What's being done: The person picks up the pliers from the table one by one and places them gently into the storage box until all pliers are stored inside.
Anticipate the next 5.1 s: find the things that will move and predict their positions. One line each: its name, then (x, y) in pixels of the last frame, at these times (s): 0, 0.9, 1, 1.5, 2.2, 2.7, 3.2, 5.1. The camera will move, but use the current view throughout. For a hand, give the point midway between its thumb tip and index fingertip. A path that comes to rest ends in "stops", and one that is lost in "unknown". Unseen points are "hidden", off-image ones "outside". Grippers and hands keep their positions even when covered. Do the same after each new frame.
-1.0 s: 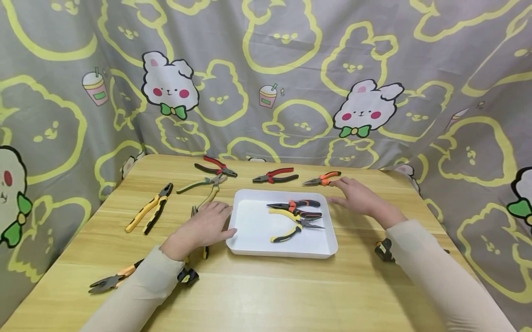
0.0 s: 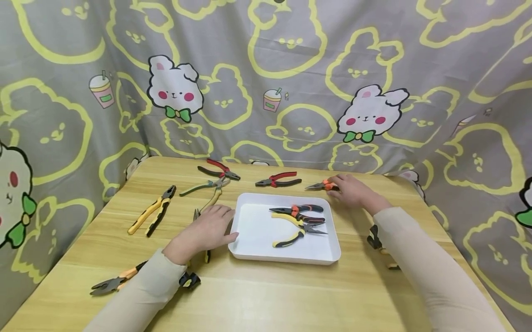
orange-handled needle-nose pliers: (327, 185) (326, 185) (327, 186) (327, 187) (336, 193) (341, 190) (344, 190) (304, 235)
right hand: (329, 187) (326, 184) (327, 184) (330, 188) (336, 196) (341, 194) (342, 193) (304, 238)

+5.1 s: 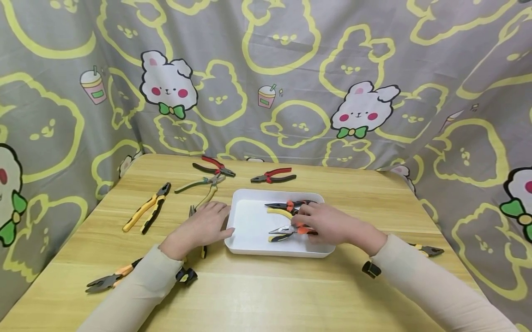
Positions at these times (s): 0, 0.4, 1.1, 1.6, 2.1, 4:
orange-handled needle-nose pliers: (299, 230) (297, 238) (294, 244) stops
right hand: (299, 233) (294, 240) (294, 246) (297, 239) (306, 230) (368, 239)

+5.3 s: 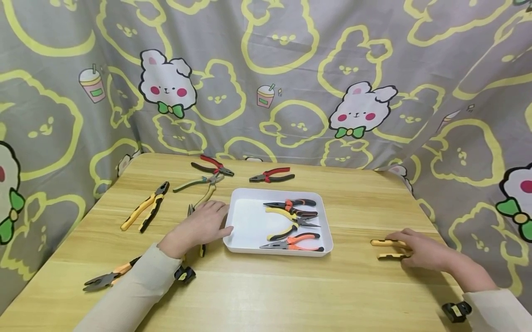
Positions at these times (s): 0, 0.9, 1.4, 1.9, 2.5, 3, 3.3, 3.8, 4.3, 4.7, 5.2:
large yellow and black pliers: (401, 249) (396, 246) (392, 241) (385, 232) (371, 222) (356, 217) (348, 214) (329, 212) (312, 209) (296, 205) (276, 201)
right hand: (397, 255) (389, 249) (385, 244) (378, 235) (365, 224) (349, 218) (341, 216) (324, 216) (309, 215) (293, 210) (271, 204)

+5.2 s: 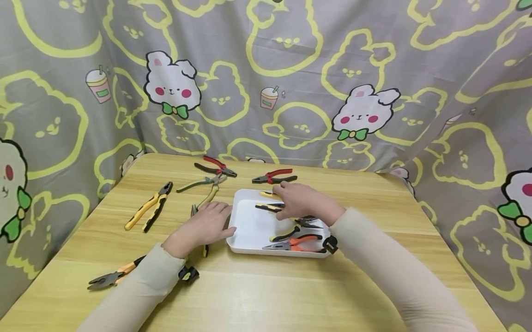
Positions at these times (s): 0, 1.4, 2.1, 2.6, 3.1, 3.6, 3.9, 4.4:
large yellow and black pliers: (280, 202) (258, 207) (261, 211) (263, 210) stops
right hand: (275, 205) (255, 211) (259, 216) (261, 211) (265, 205) (267, 201) (272, 196) (288, 194)

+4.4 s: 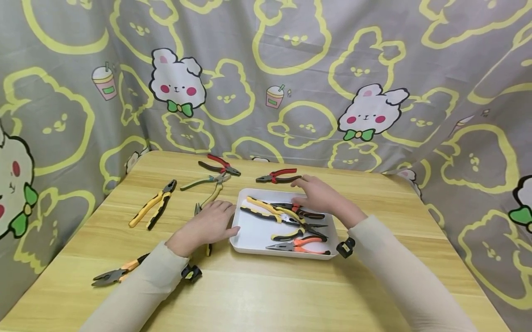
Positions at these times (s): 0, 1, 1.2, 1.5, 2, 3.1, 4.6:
left hand: (238, 218) (237, 218) (237, 218) (238, 218) (238, 218) (238, 219) (206, 228)
right hand: (292, 194) (323, 202) (328, 203) (332, 207) (334, 214) (332, 225) (332, 226)

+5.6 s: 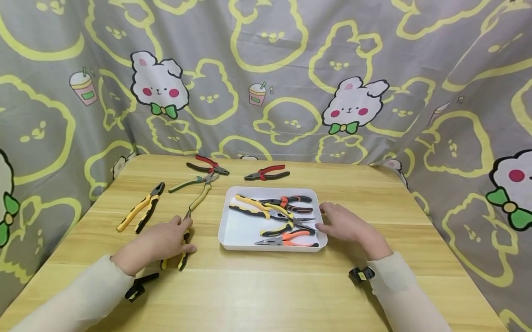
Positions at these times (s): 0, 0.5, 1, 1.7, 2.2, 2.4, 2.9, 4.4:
black and yellow needle-nose pliers: (185, 240) (181, 241) (176, 237) (189, 219) (210, 213) (221, 212) (244, 213) (254, 228)
left hand: (193, 239) (183, 239) (178, 239) (196, 220) (216, 214) (224, 214) (247, 215) (254, 229)

